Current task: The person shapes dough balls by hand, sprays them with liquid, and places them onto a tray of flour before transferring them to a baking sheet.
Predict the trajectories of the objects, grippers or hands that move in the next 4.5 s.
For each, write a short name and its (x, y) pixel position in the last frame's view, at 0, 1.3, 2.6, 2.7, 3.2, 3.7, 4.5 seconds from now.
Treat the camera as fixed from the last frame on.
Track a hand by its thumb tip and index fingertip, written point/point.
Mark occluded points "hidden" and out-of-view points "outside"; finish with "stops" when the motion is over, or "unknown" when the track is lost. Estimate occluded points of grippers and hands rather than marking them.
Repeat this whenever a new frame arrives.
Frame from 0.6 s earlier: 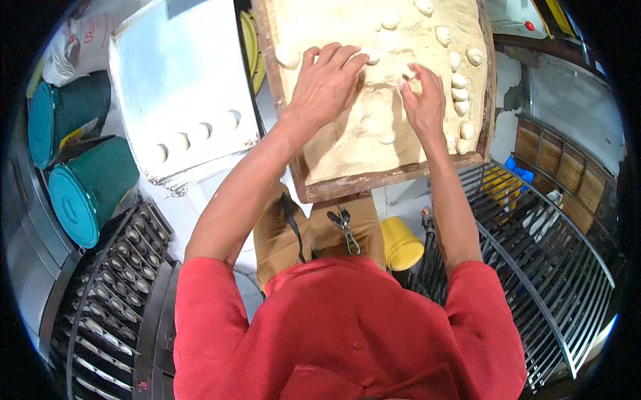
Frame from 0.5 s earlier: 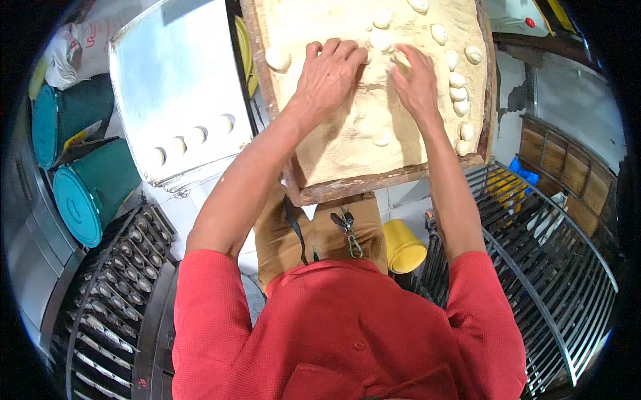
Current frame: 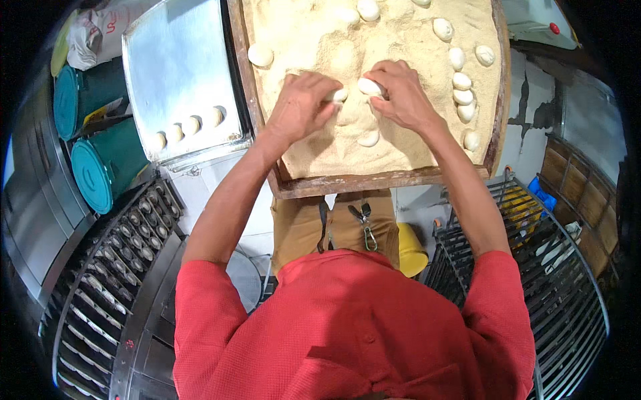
round dough ball: (338, 95) (148, 119) (148, 114) stops
round dough ball: (371, 87) (180, 107) (173, 99) stops
round dough ball: (260, 55) (260, 55) hidden hidden (322, 87) (318, 71) (302, 70)
round dough ball: (369, 9) (369, 9) (366, 6) (371, 8) (363, 25) (373, 57) (373, 57)
round dough ball: (347, 17) (347, 17) (347, 17) (347, 17) (347, 17) (352, 33) (349, 33)
left hand: (329, 97)/(333, 80) (144, 121)/(143, 114) (276, 50)/(277, 26) (273, 62)/(277, 41) (314, 99)/(326, 69) (312, 84)/(312, 60) (296, 68)/(291, 47)
right hand: (371, 93)/(367, 72) (174, 111)/(176, 95) (370, 20)/outside (368, 20)/outside (360, 33)/(363, 8) (361, 22)/(365, 3) (390, 54)/(389, 38)

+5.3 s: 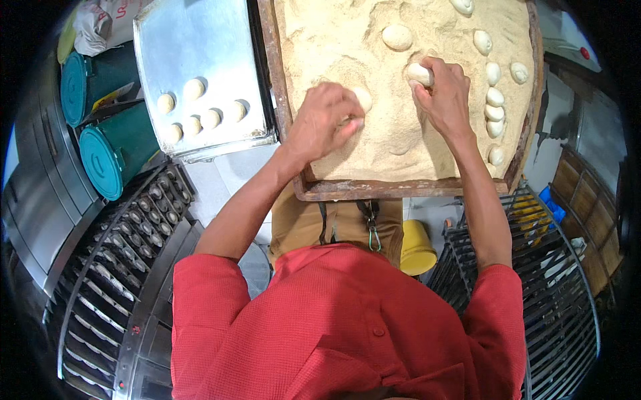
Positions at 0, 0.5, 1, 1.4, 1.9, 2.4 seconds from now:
round dough ball: (359, 99) (358, 119) (175, 90) (214, 42) (218, 38) (218, 38)
round dough ball: (419, 74) (418, 80) (226, 89) (225, 72) stops
round dough ball: (397, 37) (397, 37) (397, 37) (397, 37) (387, 30) (435, 70)
left hand: (354, 120)/(357, 103) (354, 126)/(350, 105) (170, 97)/(165, 87) (201, 45)/(203, 35) (323, 122)/(332, 109) (400, 151)/(411, 144)
right hand: (416, 84)/(423, 63) (408, 84)/(416, 66) (214, 97)/(215, 76) (210, 89)/(208, 67) (390, 41)/(392, 22) (438, 85)/(446, 65)

